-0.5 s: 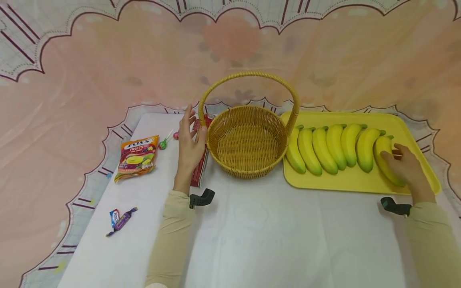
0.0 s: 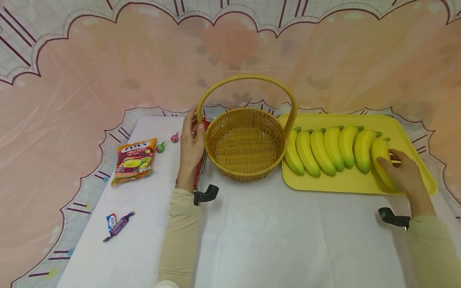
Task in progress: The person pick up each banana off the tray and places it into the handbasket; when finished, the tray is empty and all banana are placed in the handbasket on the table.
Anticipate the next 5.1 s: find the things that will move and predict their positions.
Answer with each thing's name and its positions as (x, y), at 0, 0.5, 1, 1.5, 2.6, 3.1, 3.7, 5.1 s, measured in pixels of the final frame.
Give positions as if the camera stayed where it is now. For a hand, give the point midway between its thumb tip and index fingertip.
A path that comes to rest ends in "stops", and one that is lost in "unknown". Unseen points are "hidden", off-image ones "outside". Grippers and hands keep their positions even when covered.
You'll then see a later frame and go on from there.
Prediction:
yellow banana: (381, 164) (358, 166) (326, 167) (289, 160) (232, 151) (223, 154) stops
right hand: (379, 154) (357, 163) (322, 169) (288, 162) (226, 137) (220, 142) (247, 144) (364, 139)

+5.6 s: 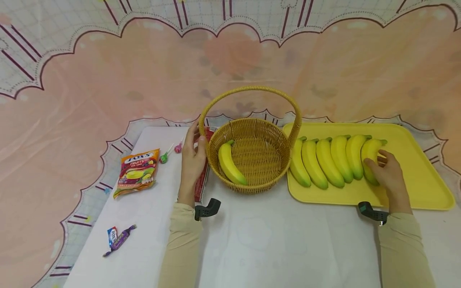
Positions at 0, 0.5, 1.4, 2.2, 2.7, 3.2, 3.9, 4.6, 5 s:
yellow banana: (370, 160) (367, 157) (323, 169) (281, 167) (257, 155) (244, 155) (240, 163) stops
right hand: (369, 154) (365, 148) (322, 168) (281, 166) (252, 148) (238, 148) (235, 153) (264, 148) (291, 149)

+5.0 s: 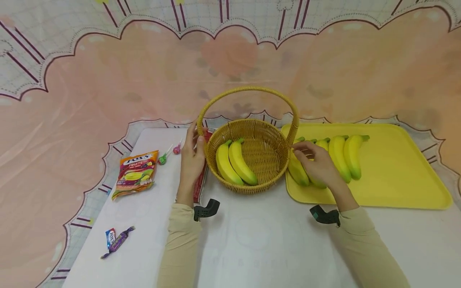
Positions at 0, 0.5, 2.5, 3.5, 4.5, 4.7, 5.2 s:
yellow banana: (352, 156) (352, 156) (353, 167) (300, 175) (256, 153) (254, 155) (252, 161)
left hand: (196, 126) (197, 127) (200, 114) stops
right hand: (289, 149) (340, 142) (349, 157) (299, 173) (249, 141) (247, 143) (245, 144)

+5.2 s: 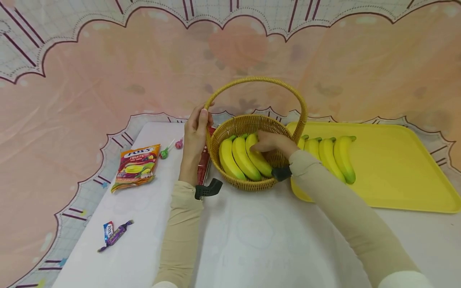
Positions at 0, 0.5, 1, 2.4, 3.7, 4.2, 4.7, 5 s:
yellow banana: (343, 159) (343, 159) (343, 159) (345, 167) (275, 166) (242, 157) (229, 157) (226, 157)
right hand: (249, 140) (265, 141) (307, 149) (341, 157) (270, 159) (236, 142) (224, 142) (219, 143)

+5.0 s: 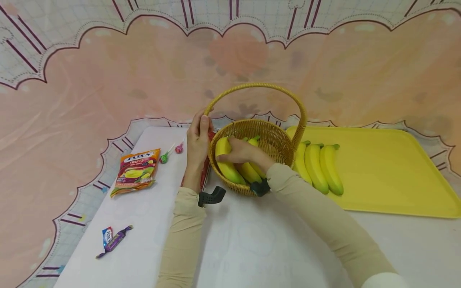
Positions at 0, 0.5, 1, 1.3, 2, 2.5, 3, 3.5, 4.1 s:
yellow banana: (329, 169) (329, 169) (329, 169) (329, 169) (329, 169) (333, 172) (331, 178) (315, 186) (288, 178)
right hand: (219, 147) (232, 147) (270, 150) (292, 153) (323, 156) (323, 160) (323, 168) (307, 178) (280, 168)

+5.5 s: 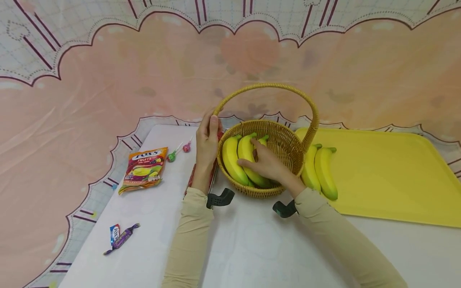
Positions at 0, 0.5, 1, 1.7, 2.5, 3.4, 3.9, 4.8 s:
yellow banana: (324, 173) (324, 173) (324, 173) (324, 173) (339, 180) (340, 188) (303, 163) (266, 160)
right hand: (242, 149) (251, 149) (288, 151) (322, 157) (324, 163) (307, 176) (281, 150) (255, 141)

